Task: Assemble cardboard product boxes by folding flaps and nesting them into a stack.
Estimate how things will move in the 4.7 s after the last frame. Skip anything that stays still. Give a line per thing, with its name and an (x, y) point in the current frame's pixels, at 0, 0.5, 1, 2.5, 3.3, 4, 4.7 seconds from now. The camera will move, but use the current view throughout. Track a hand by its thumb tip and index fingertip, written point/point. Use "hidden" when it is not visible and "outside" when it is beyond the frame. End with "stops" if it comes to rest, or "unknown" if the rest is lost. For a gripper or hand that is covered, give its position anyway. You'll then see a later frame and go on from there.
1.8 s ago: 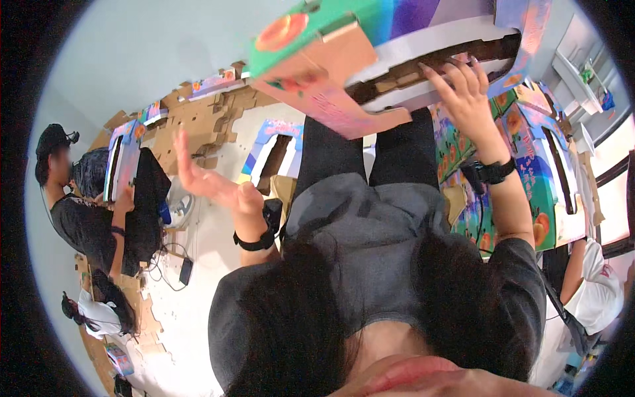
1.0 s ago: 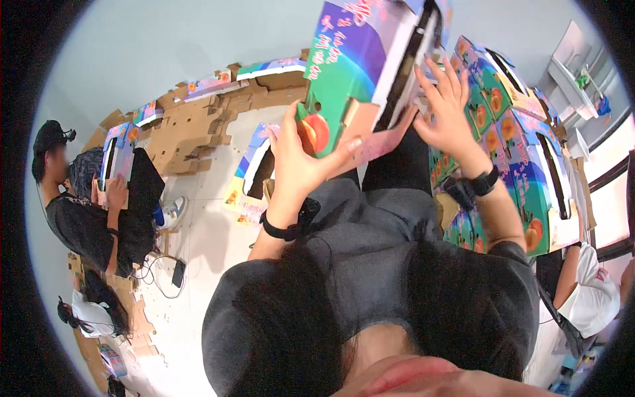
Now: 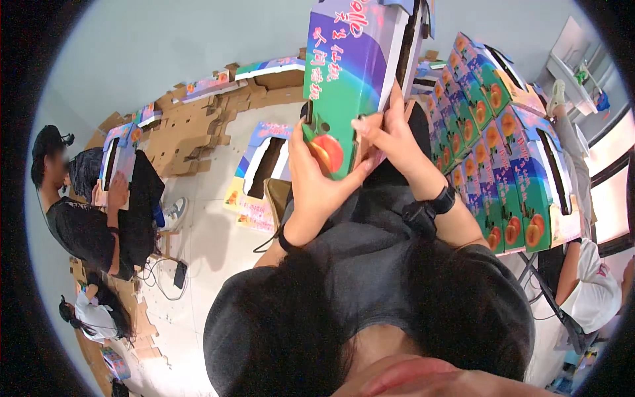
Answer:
colorful peach-print cardboard box: (362, 79) (401, 59) (415, 99) (554, 132) (540, 182) stops
colorful peach-print cardboard box: (117, 164) (117, 164) (117, 164) (117, 164) (117, 164) (236, 154) (316, 73)
left hand: (364, 164)/(303, 123) (365, 176)/(296, 115) (261, 141)/(231, 133) (228, 136)/(215, 131) (265, 173)/(248, 156) (265, 171)/(248, 164) (304, 142)/(276, 107)
right hand: (348, 127)/(369, 84) (386, 132)/(435, 54) (426, 177)/(433, 121) (541, 193)/(565, 157) (500, 182)/(513, 153) (433, 191)/(433, 162) (447, 145)/(454, 121)

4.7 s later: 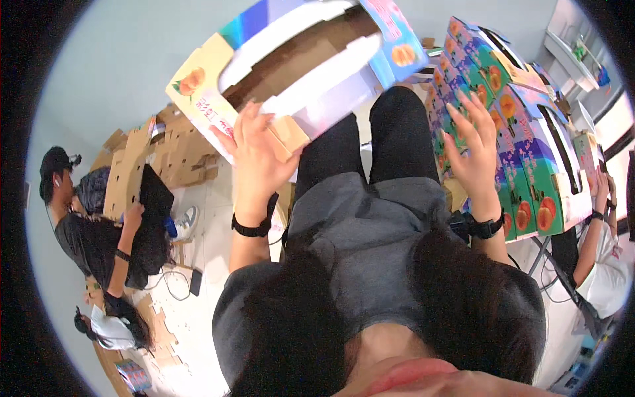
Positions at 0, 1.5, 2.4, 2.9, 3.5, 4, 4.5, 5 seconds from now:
colorful peach-print cardboard box: (298, 74) (380, 114) (376, 127) (377, 134) (359, 138) (361, 137) (377, 136) (372, 136)
left hand: (302, 144)/(268, 112) (389, 155)/(370, 127) (383, 167)/(377, 150) (391, 187)/(384, 179) (396, 190)/(387, 183) (391, 193)/(384, 184) (386, 192)/(386, 178) (388, 192)/(383, 184)
right hand: (448, 132)/(452, 107) (410, 136)/(417, 129) (426, 92)/(446, 59) (459, 113)/(476, 97) (406, 154)/(391, 128) (366, 161)/(345, 137) (350, 159)/(333, 124) (395, 165)/(386, 124)

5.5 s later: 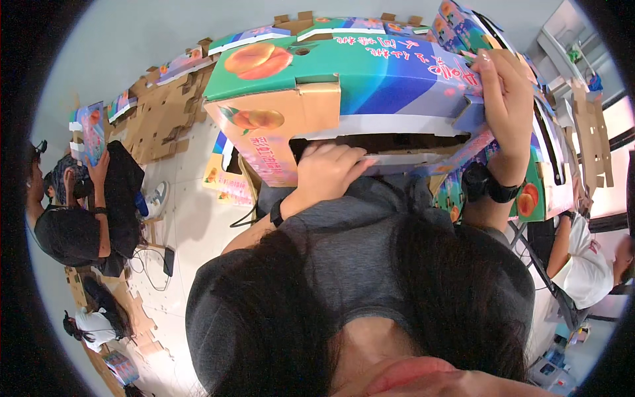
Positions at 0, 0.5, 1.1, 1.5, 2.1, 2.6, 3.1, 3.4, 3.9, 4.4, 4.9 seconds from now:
colorful peach-print cardboard box: (357, 109) (356, 108) (357, 103) (364, 99) (361, 100) (358, 91) (350, 76) (351, 75) (349, 70) (402, 34) (404, 46)
left hand: (370, 162)/(361, 154) (370, 161)/(361, 153) (366, 162)/(360, 148) (365, 159)/(360, 150) (359, 158)/(359, 145) (374, 132)/(364, 112) (357, 105)/(340, 96) (353, 101)/(339, 97) (360, 129)/(354, 101) (305, 130)/(199, 60) (331, 154)/(259, 63)
right hand: (481, 57)/(482, 67) (471, 54)/(475, 65) (349, 112)/(362, 63) (267, 78)/(291, 47) (272, 59)/(304, 62) (311, 128)/(314, 116) (390, 145)/(387, 94) (396, 139)/(382, 89) (413, 129)/(387, 94) (484, 58)/(450, 31) (488, 42)/(458, 29)

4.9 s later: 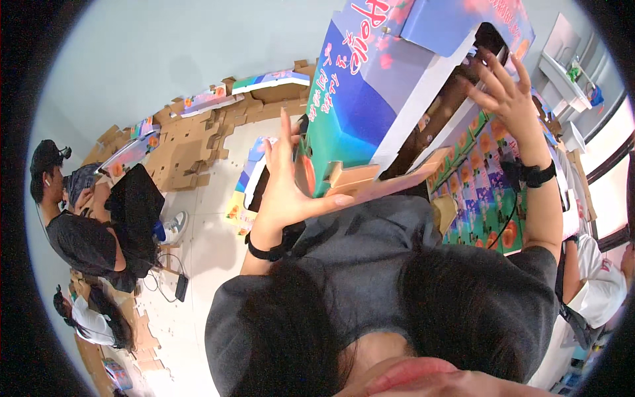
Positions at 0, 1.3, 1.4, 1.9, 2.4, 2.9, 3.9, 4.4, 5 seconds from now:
colorful peach-print cardboard box: (412, 99) (558, 95) (566, 97) (571, 136) (549, 157) (548, 153) (545, 223) stops
colorful peach-print cardboard box: hidden hidden hidden hidden hidden hidden hidden (475, 286) (469, 308)
left hand: (348, 200)/(286, 115) (335, 169)/(303, 132) (323, 165)/(295, 133) (280, 151)/(265, 135) (282, 151)/(269, 137) (272, 181)/(262, 163) (265, 197)/(256, 188) (257, 203)/(251, 192) (220, 213)/(220, 205)
right hand: (486, 86)/(458, 79) (541, 143)/(553, 88) (552, 147)/(558, 91) (572, 194)/(579, 145) (554, 184)/(563, 152) (555, 168)/(567, 148) (444, 156)/(448, 151) (564, 273)/(569, 276) (479, 313)/(474, 316)

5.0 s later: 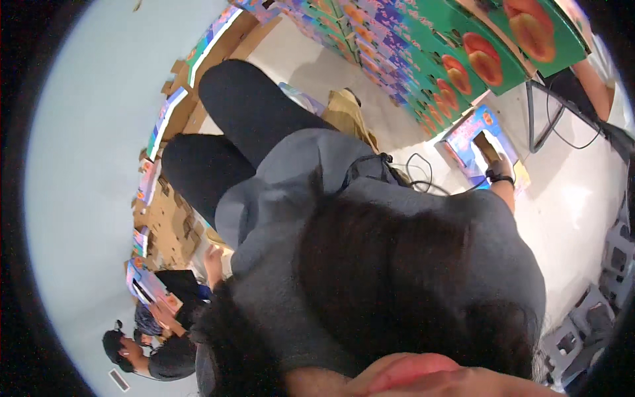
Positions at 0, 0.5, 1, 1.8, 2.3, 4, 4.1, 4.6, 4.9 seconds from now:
colorful peach-print cardboard box: (484, 149) (475, 168) (471, 165) (466, 176) (467, 165) (90, 172) (144, 135) (164, 121) (160, 126)
left hand: (215, 253)/(210, 247) (125, 348)/(113, 341) (99, 329)/(101, 316) (131, 278)/(130, 282) (233, 248)/(238, 254) (232, 173)/(182, 155) (228, 163)/(200, 140) (210, 156)/(207, 140) (201, 157)/(199, 143)
right hand: (495, 153)/(493, 157) (453, 152)/(460, 147) (448, 170)/(460, 155) (447, 179)/(451, 171) (461, 180)/(466, 171) (138, 205)/(135, 169) (160, 209)/(162, 182) (187, 178)/(162, 165) (264, 129)/(208, 111)

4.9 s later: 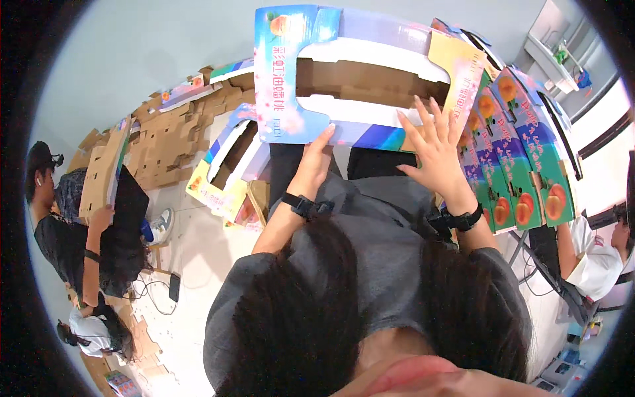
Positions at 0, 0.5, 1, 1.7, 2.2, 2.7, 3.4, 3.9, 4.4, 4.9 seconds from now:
colorful peach-print cardboard box: (367, 81) (381, 54) (480, 9) (480, 41) (486, 42) stops
colorful peach-print cardboard box: (230, 164) (230, 164) (230, 164) (230, 164) (237, 150) (234, 157) (231, 157) (228, 139) (268, 50) (370, 82)
left hand: (327, 128)/(329, 118) (312, 120)/(322, 113) (300, 144)/(304, 131) (248, 181)/(236, 166) (232, 165)/(225, 151) (236, 179)/(226, 165) (247, 191)/(227, 173) (247, 172)/(221, 160) (268, 123)/(229, 84) (335, 150)/(327, 93)
right hand: (404, 159)/(402, 115) (420, 117)/(414, 84) (474, 29)/(487, 6) (487, 55)/(498, 44) (362, 195)/(347, 171) (417, 118)/(426, 97) (422, 161)/(422, 161) (424, 173)/(423, 168) (418, 127)/(425, 111) (384, 126)/(394, 99)

